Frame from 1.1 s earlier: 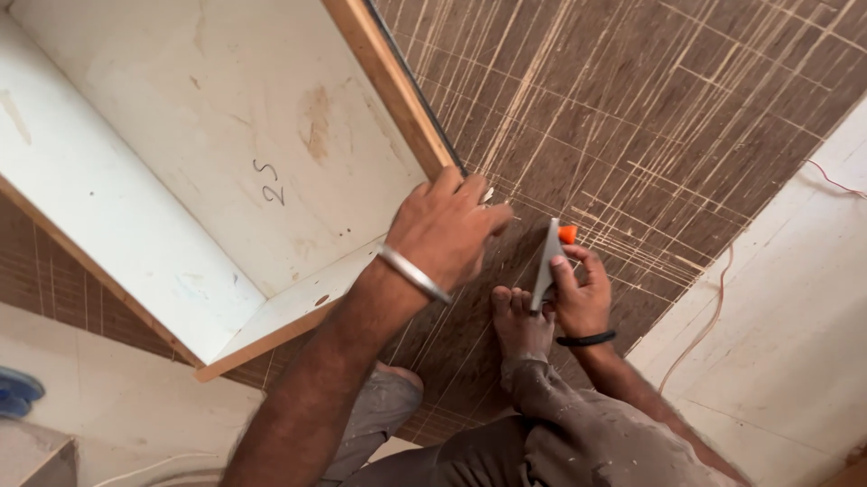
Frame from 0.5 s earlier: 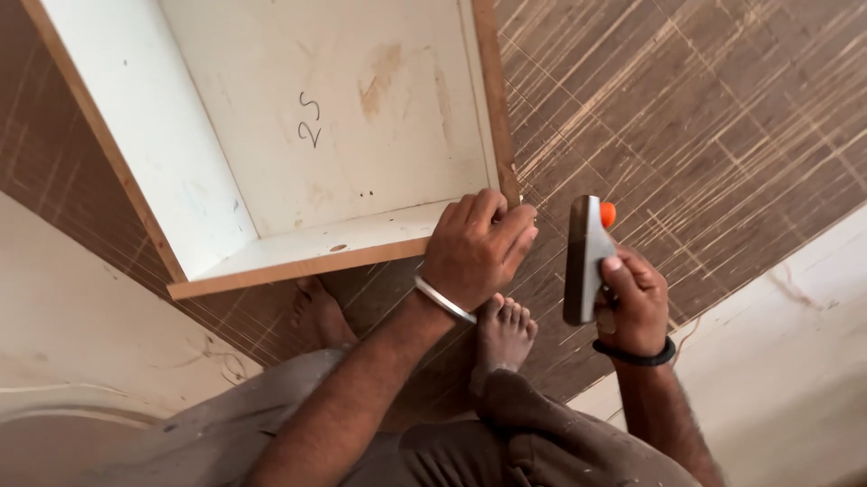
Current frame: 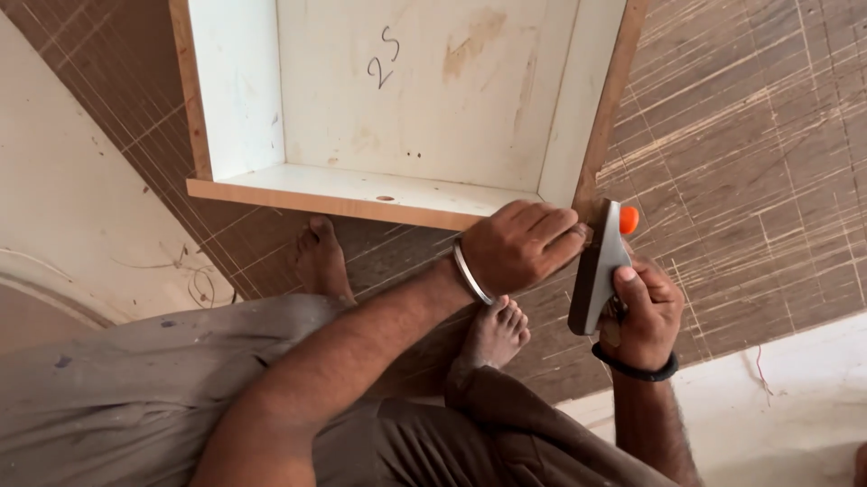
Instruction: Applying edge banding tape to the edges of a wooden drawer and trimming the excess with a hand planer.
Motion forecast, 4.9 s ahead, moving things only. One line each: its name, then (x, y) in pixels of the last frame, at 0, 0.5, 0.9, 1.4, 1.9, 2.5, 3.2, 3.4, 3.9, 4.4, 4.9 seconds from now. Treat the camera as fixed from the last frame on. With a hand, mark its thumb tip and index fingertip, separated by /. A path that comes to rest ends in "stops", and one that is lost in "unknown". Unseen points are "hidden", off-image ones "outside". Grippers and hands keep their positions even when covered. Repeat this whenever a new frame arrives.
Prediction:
metal hand planer with orange knob: (603, 265) (593, 271) (591, 267) (603, 259) (593, 227) (610, 278) (601, 273) (591, 251) (593, 263) (597, 283) (586, 256)
left hand: (572, 243)/(568, 234) (567, 240)/(571, 225) (567, 238)/(572, 223) (571, 234)/(573, 225) (570, 240)/(580, 222) (574, 236)/(574, 223) (571, 238)/(577, 222) (573, 238)/(577, 223) (570, 240)/(555, 234) (565, 240)/(556, 234) (558, 237)/(548, 230)
right hand: (629, 273)/(611, 272) (620, 265)/(603, 268) (623, 262)/(613, 284) (629, 251)/(612, 257) (620, 223)/(604, 236) (635, 261)/(622, 280) (624, 256)/(605, 266) (626, 243)/(609, 255) (625, 252)/(606, 266) (624, 262)/(608, 272) (613, 246)/(598, 257)

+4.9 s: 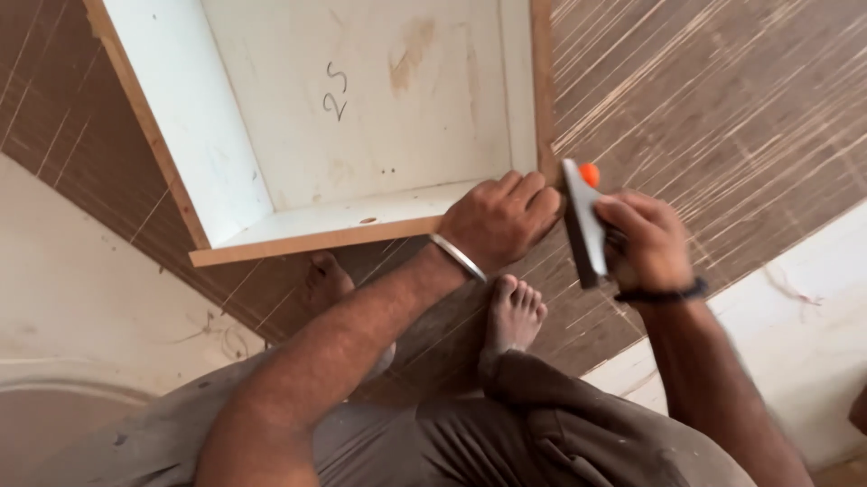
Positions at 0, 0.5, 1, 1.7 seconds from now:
metal hand planer with orange knob: (584, 222) (574, 216) (577, 269) (575, 270)
left hand: (550, 212)/(538, 207) (557, 219)/(542, 207) (546, 216)/(553, 196) (534, 212)/(539, 196)
right hand: (607, 205)/(595, 220) (596, 189)/(584, 205) (586, 256)/(577, 261) (576, 260)/(575, 260)

